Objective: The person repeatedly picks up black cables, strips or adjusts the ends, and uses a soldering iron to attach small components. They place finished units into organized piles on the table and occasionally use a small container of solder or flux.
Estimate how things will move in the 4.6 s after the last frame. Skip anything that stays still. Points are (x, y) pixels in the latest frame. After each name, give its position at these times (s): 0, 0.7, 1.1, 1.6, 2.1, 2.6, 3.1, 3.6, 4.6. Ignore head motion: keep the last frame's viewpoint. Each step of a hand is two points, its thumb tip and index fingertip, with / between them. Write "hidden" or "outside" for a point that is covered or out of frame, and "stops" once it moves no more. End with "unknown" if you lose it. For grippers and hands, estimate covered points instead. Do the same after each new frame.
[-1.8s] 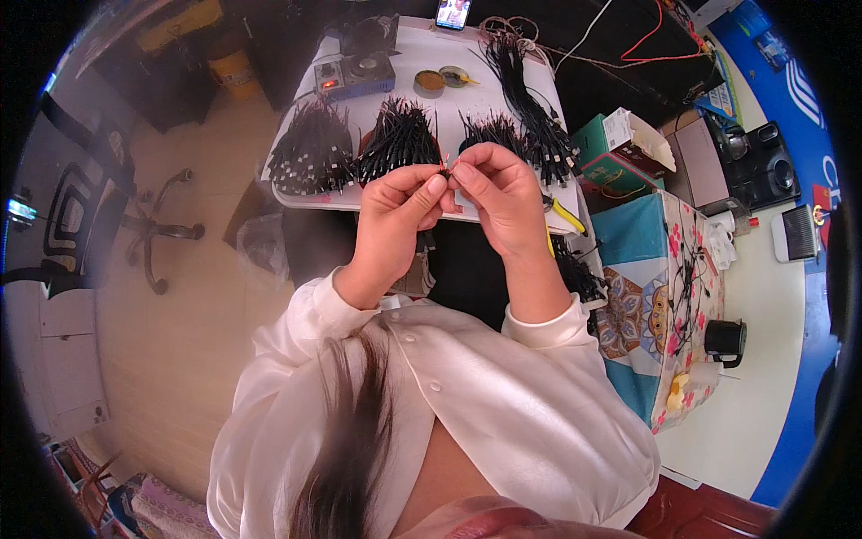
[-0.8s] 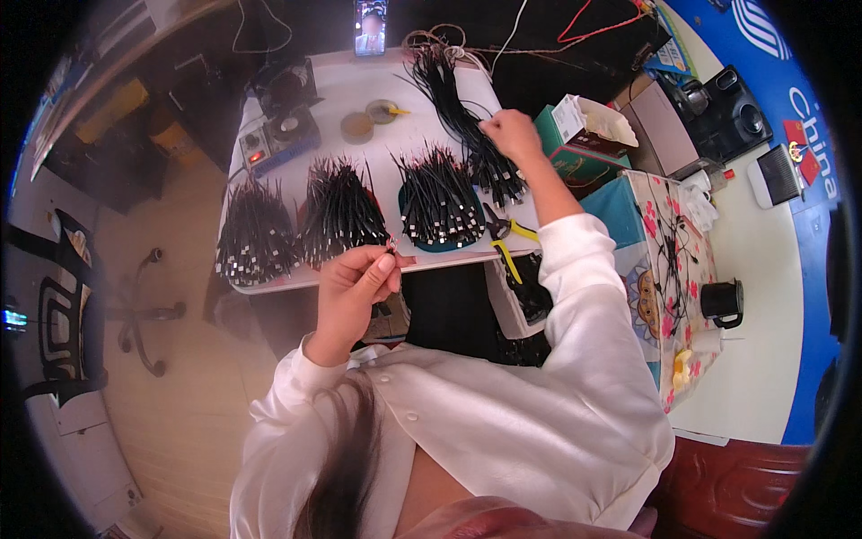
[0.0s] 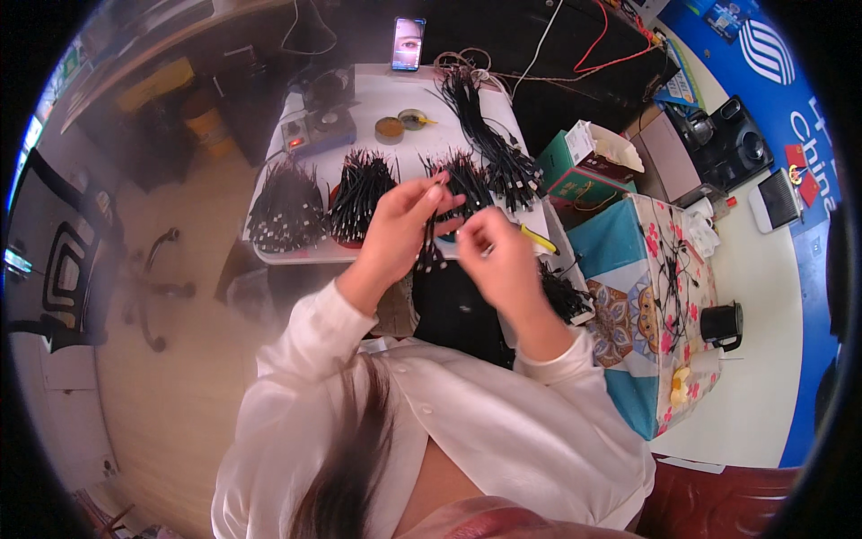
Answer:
bunch of short black cables: (428, 236) (410, 228) (403, 230) (410, 226) (422, 233) (431, 247) (438, 269) (442, 283) (433, 273)
long black USB cable: (451, 236) (421, 238) (415, 247) (420, 235) (428, 239) hidden hidden hidden hidden
left hand: (433, 185)/(447, 191) (411, 227)/(423, 233) (405, 230)/(417, 238) (410, 229)/(416, 234) (418, 239)/(428, 250) (423, 250)/(435, 259) (429, 272)/(440, 284) (436, 281)/(449, 292) (431, 274)/(440, 287)
right hand: (463, 237)/(470, 234) (453, 202)/(446, 195) (436, 207)/(438, 206) (433, 226)/(440, 230) (441, 237)/(437, 225) (447, 240)/(447, 236) (449, 251)/(441, 256) (447, 269)/(447, 272) (444, 261)/(441, 265)

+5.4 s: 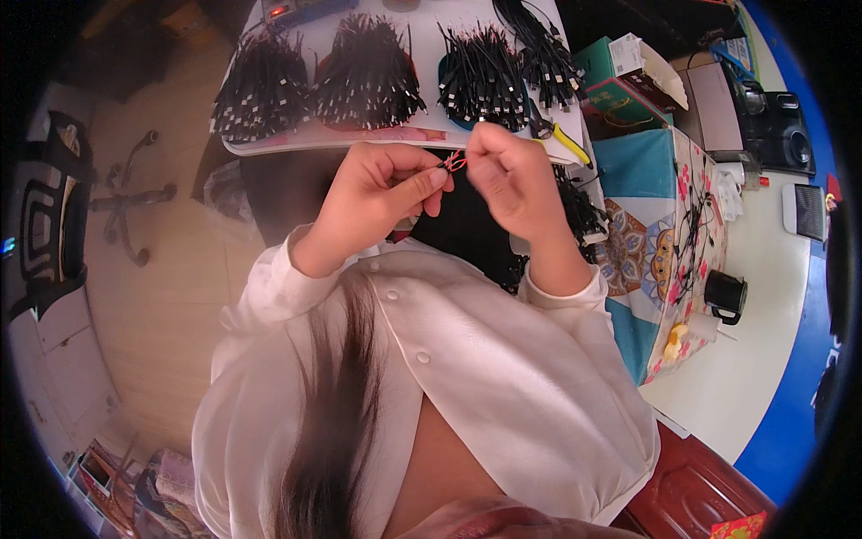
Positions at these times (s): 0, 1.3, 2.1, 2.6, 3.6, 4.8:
bunch of short black cables: (444, 166) (447, 194) (453, 195) (430, 206) stops
left hand: (441, 172)/(447, 189) (430, 205)/(437, 197) (438, 204)/(442, 198) (426, 209)/(436, 218) (424, 208)/(437, 210) (418, 213)/(433, 211)
right hand: (462, 157)/(477, 170) (466, 197)/(471, 190) (466, 200)/(463, 198) (448, 209)/(449, 194) (459, 212)/(463, 202) (461, 204)/(461, 186)

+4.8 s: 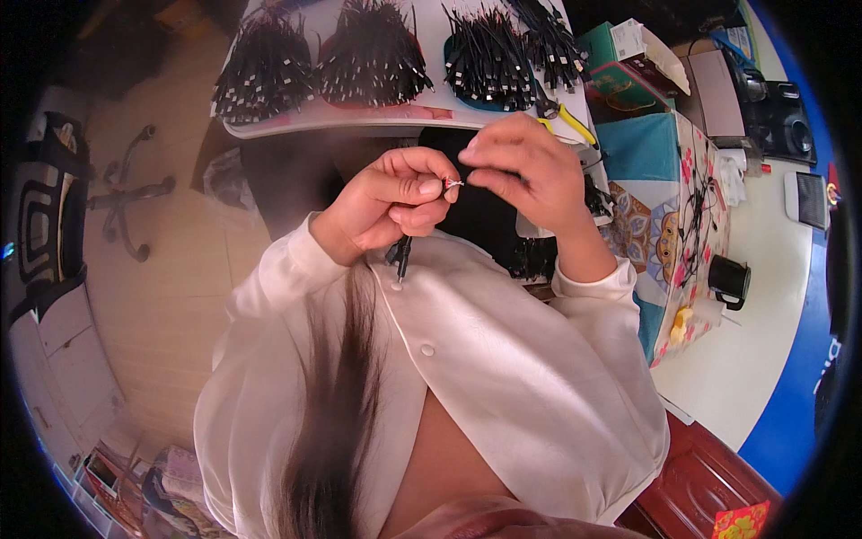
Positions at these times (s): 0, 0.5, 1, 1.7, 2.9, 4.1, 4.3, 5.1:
bunch of short black cables: (442, 186) (447, 194) (438, 181) outside outside outside outside outside
left hand: (430, 187)/(446, 185) (440, 197)/(453, 194) (435, 185)/(449, 180) outside outside outside outside outside
right hand: (473, 178)/(474, 159) (468, 208)/(472, 189) (454, 192)/(464, 174) (377, 221)/(372, 221) (385, 215)/(382, 215) (381, 220)/(383, 216) (382, 221)/(383, 216) (398, 224)/(396, 218)

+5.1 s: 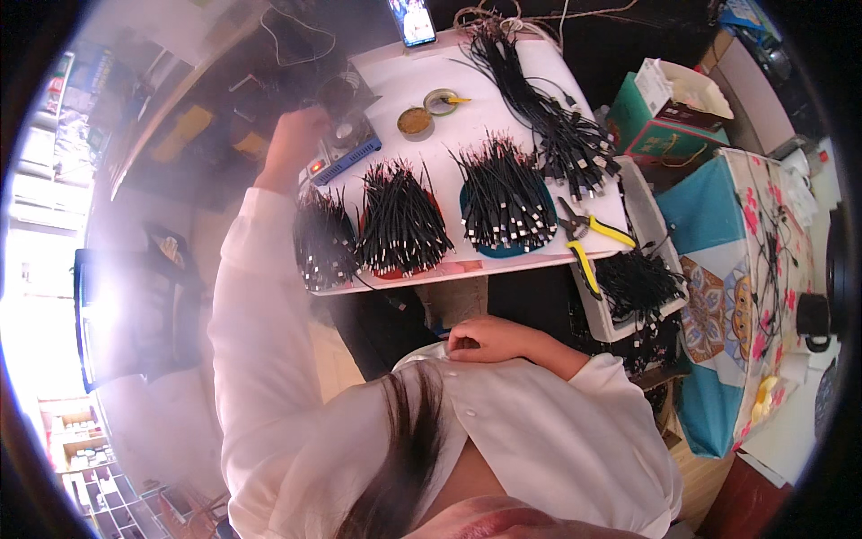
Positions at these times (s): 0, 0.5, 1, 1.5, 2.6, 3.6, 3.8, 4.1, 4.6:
bunch of short black cables: (327, 124) (490, 365) (752, 326) hidden hidden hidden hidden hidden hidden
short black cable: hidden hidden hidden hidden hidden (330, 252) (330, 256) (327, 259) (331, 282)
short black cable: hidden hidden hidden hidden hidden hidden hidden (405, 164) (355, 295)
left hand: (327, 127)/(326, 123) (474, 374)/(484, 351) (541, 363)/(551, 351) (446, 335)/(458, 325) (313, 211)/(311, 210) (330, 266)/(337, 262) (327, 271)/(335, 266) (320, 274)/(329, 264) (329, 284)/(335, 276)
right hand: (454, 358)/(456, 351) (473, 404)/(479, 354) (756, 316)/(738, 303) (609, 195)/(619, 202) (510, 229)/(509, 227) (399, 172)/(420, 170) (400, 171)/(422, 169) (396, 163)/(417, 171) (358, 276)/(364, 268)

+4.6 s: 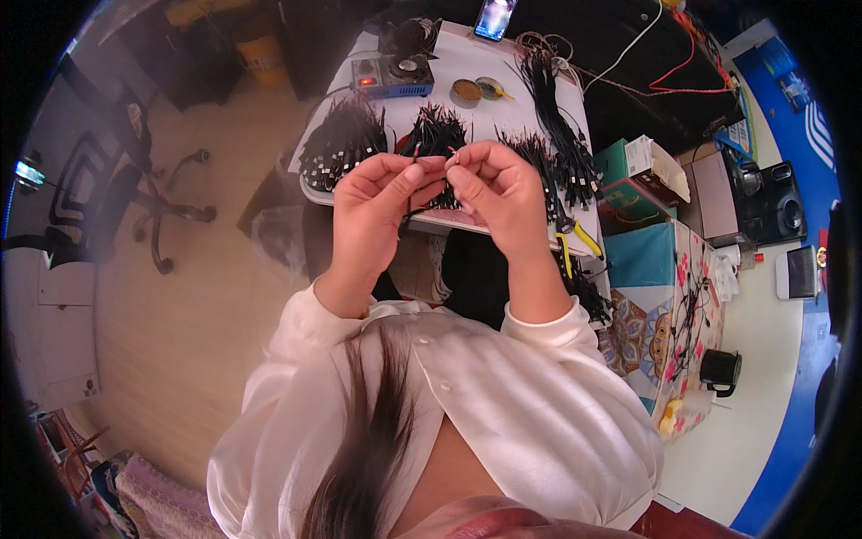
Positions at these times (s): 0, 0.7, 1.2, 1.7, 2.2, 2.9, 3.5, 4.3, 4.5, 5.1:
short black cable: (412, 167) (467, 204) (473, 210) (452, 193) (462, 227) (482, 282) (479, 257) (472, 180) (467, 175) (485, 213)
short black cable: (434, 189) (461, 228) (473, 236) (457, 218) (467, 233) hidden hidden hidden hidden hidden
short black cable: hidden hidden hidden hidden hidden hidden hidden (538, 179) (543, 180) (493, 213)
left hand: (409, 168)/(419, 164) (455, 204)/(466, 213) (461, 211)/(473, 207) (441, 198)/(449, 188) (456, 234)/(466, 227) (478, 284)/(485, 271) (470, 259)/(484, 256) (467, 185)/(475, 190) (462, 180)/(470, 187) (493, 174)/(504, 177)
right hand: (453, 170)/(454, 168) (487, 197)/(472, 183) (486, 201)/(483, 197) (480, 218)/(475, 213) (480, 232)/(488, 223) (494, 288)/(502, 284) (496, 249)/(486, 241) (534, 175)/(543, 182) (539, 174)/(546, 180) (494, 240)/(501, 242)

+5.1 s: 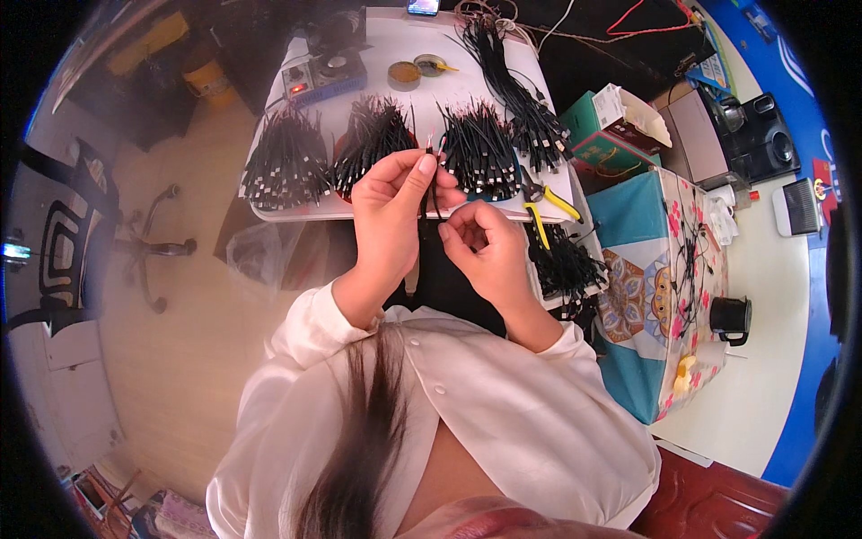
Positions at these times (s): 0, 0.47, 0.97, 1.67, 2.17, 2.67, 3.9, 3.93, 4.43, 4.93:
short black cable: (424, 202) (441, 178) (438, 175) (440, 183) (454, 197) (460, 212) (439, 215) (444, 217) (428, 220) (419, 238)
short black cable: (436, 199) (445, 183) (445, 181) (448, 187) hidden hidden hidden hidden hidden hidden
long black USB cable: hidden hidden hidden hidden hidden hidden (592, 173) (593, 180) (481, 115) (448, 220)
left hand: (424, 158)/(438, 159) (433, 185)/(447, 184) (429, 183)/(444, 183) (432, 192)/(443, 191) (442, 203)/(454, 200) (452, 219)/(463, 218) (447, 178)/(463, 178) (454, 175)/(471, 176) (458, 152)/(479, 154) (431, 202)/(447, 194)
right hand: (446, 228)/(455, 228) (456, 181)/(458, 179) (462, 187)/(464, 185) (458, 190)/(463, 184) (469, 185)/(464, 182) (472, 201)/(467, 203) (597, 108)/(593, 118) (594, 119)/(591, 127) (448, 255)/(448, 249) (482, 188)/(489, 186)

